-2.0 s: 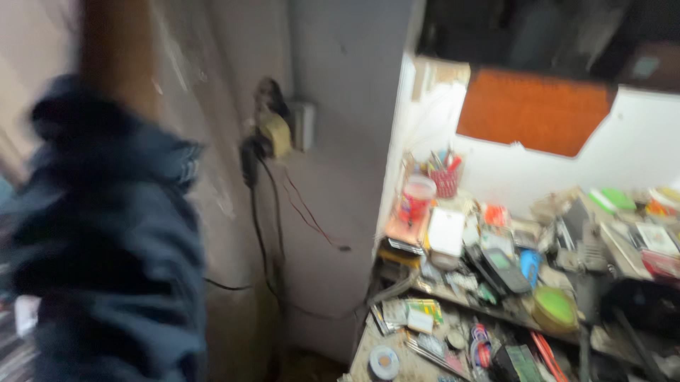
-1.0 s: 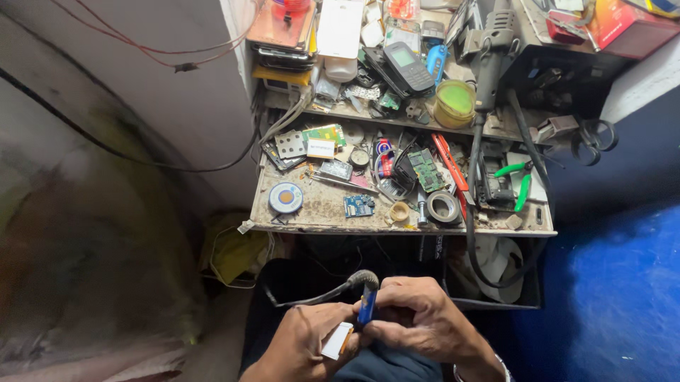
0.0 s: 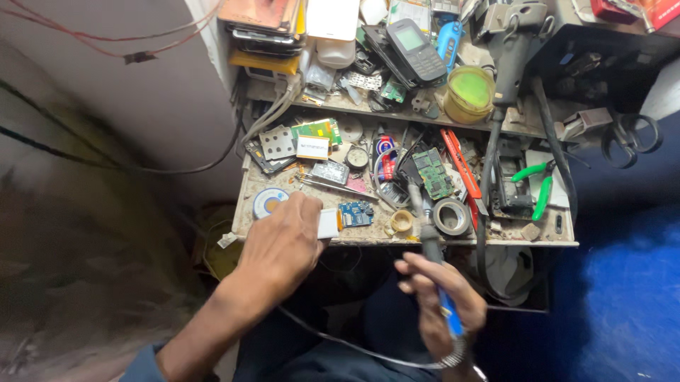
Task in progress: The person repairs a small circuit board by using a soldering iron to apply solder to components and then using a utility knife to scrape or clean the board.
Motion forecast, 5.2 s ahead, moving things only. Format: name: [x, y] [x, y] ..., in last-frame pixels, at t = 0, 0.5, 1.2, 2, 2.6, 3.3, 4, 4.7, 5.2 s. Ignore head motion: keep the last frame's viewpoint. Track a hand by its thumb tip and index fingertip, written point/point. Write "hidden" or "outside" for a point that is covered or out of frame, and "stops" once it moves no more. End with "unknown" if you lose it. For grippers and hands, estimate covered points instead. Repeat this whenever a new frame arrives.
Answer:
blue-handled soldering iron: [438, 270] [389, 226] [410, 240] [405, 259] [409, 261] [406, 261] stops
flat white battery with orange tape: [327, 223] [335, 236] [326, 207] stops
left hand: [319, 231]/[312, 210] [330, 255]/[326, 218] [320, 224]/[319, 193] [324, 222]/[322, 196] [324, 225]/[321, 199] stops
right hand: [421, 275]/[421, 256] [347, 245]/[375, 218] [396, 244]/[407, 215] [388, 251]/[402, 235] [391, 251]/[401, 239] [390, 251]/[398, 240] stops

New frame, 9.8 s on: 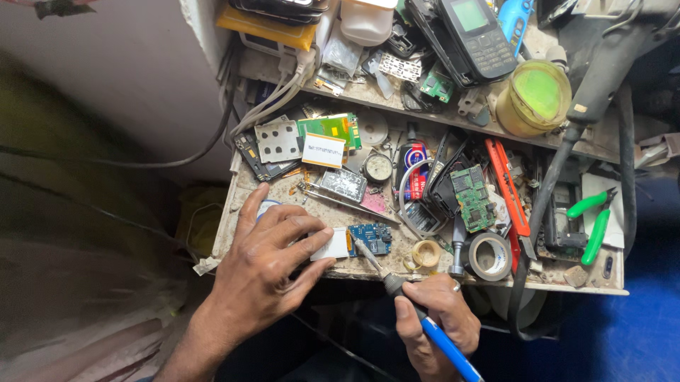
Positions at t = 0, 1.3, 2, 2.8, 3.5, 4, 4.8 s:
blue-handled soldering iron: [424, 317] [430, 320] [431, 322] [434, 318] [486, 344] [510, 370] [501, 368]
metal tweezers: [350, 204] [350, 204] [350, 204] [350, 204] [388, 220] [348, 125] [355, 147]
left hand: [329, 263]/[330, 235] [329, 263]/[329, 235] [328, 263]/[329, 236] [327, 263]/[329, 237] [366, 217]/[372, 212] [361, 134]/[355, 113] [374, 168]/[379, 154]
right hand: [400, 299]/[412, 289] [403, 299]/[414, 290] [405, 300]/[416, 291] [412, 300]/[421, 290] [466, 320]/[472, 305] [495, 350]/[499, 329] [483, 351]/[487, 330]

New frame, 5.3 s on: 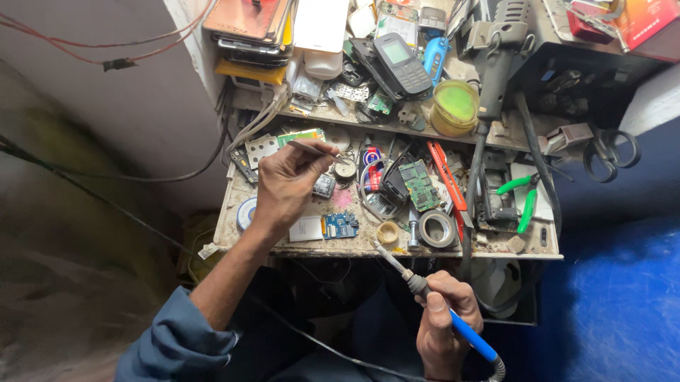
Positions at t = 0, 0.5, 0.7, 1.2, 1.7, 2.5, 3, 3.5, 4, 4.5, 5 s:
blue-handled soldering iron: [446, 310] [406, 292] [396, 286] [388, 282] [388, 280] [390, 282] [389, 282] [383, 285] stops
metal tweezers: [317, 151] [281, 224] [286, 226] [292, 227] stops
left hand: [330, 162]/[333, 150] [294, 229]/[296, 217] [296, 231]/[296, 220] stops
right hand: [431, 296]/[432, 283] [388, 279]/[394, 268] [377, 273]/[383, 264] [371, 272]/[377, 261] [370, 269]/[377, 261] [372, 270]/[378, 262] [370, 270]/[378, 263] [364, 273]/[372, 266] stops

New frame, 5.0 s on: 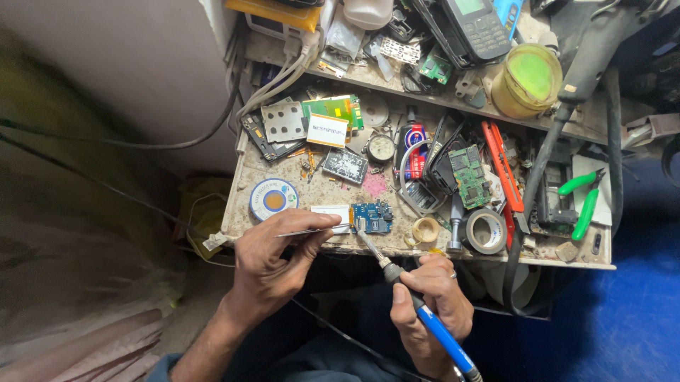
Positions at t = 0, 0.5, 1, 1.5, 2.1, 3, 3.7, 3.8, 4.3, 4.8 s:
blue-handled soldering iron: [419, 305] [417, 304] [418, 303] [416, 303] [415, 302] [410, 305] [410, 304] stops
right hand: [396, 284]/[408, 278] [394, 283]/[407, 277] [395, 281]/[408, 276] [393, 281]/[406, 275] [392, 281]/[406, 274] [389, 281]/[399, 272] stops

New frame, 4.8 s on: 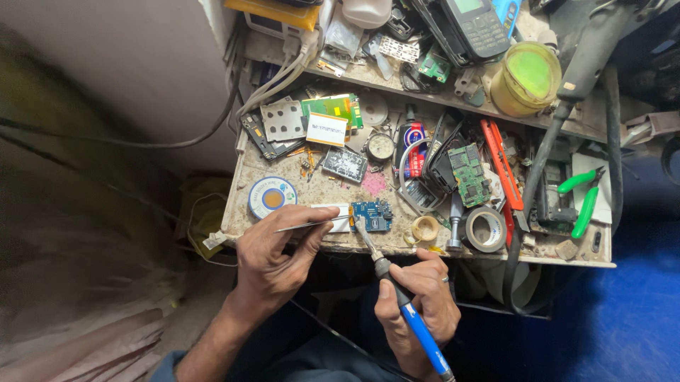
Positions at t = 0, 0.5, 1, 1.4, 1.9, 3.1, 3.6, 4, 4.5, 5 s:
blue-handled soldering iron: [405, 302] [404, 301] [405, 301] [405, 300] [405, 299] [480, 322] [427, 300] [430, 297] [434, 296] [437, 297]
small blue circuit board: [372, 216] [372, 216] [372, 216] [372, 216] [372, 216] [386, 205] [379, 203] stops
metal tweezers: [312, 224] [313, 225] [312, 225] [313, 224] [313, 223] hidden [295, 212] [323, 212] [272, 205] [287, 213]
left hand: [328, 228]/[326, 212] [328, 228]/[326, 211] [330, 228]/[327, 211] [330, 227]/[328, 210] [329, 227]/[328, 211] [387, 223]/[363, 202] [287, 197]/[321, 196] [318, 214]/[310, 202] [243, 180]/[233, 147] [300, 218]/[283, 172]
right hand: [383, 278]/[395, 270] [383, 277]/[394, 269] [383, 277]/[394, 269] [384, 275]/[395, 267] [383, 272]/[395, 265] [458, 304]/[475, 282] [407, 279]/[419, 267] [412, 280]/[419, 268] stops

